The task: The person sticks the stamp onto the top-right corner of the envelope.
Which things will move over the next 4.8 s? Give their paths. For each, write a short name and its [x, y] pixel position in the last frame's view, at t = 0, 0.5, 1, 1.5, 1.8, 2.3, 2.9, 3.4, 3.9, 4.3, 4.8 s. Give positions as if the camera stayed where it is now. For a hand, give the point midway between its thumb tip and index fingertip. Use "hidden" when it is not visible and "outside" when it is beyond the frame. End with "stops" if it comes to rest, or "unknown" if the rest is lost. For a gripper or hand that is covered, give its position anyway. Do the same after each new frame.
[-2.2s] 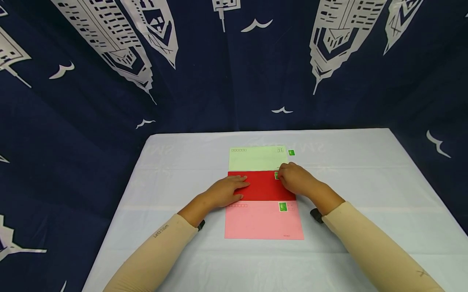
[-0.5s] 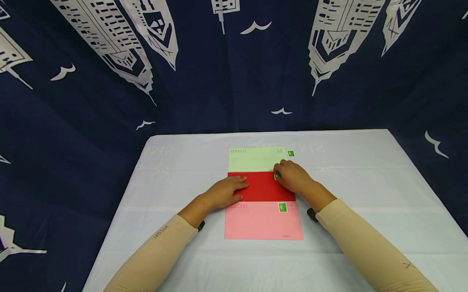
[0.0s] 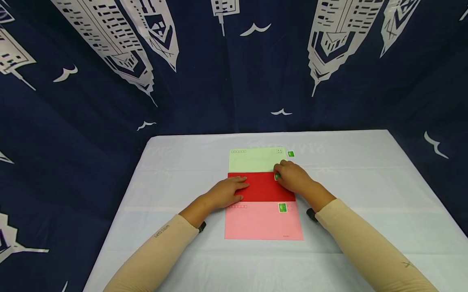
left hand: [251, 191] [252, 186] [250, 177] [249, 169] [247, 166] stops
right hand: [282, 176] [284, 173] [290, 169] [295, 165] [297, 161] [301, 156] [301, 154] stops

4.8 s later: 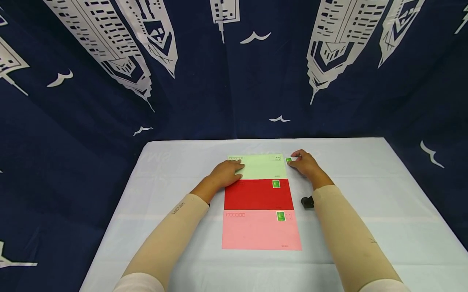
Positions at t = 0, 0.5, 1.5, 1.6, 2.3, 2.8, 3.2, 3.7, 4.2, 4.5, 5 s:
green postage stamp: [289, 161] [289, 161] [290, 161] [291, 160] [288, 157] [281, 156] [278, 156] [276, 157] stops
right hand: [296, 159] [297, 160] [299, 161] [299, 160] [295, 157] [289, 156] [286, 156] [285, 157] stops

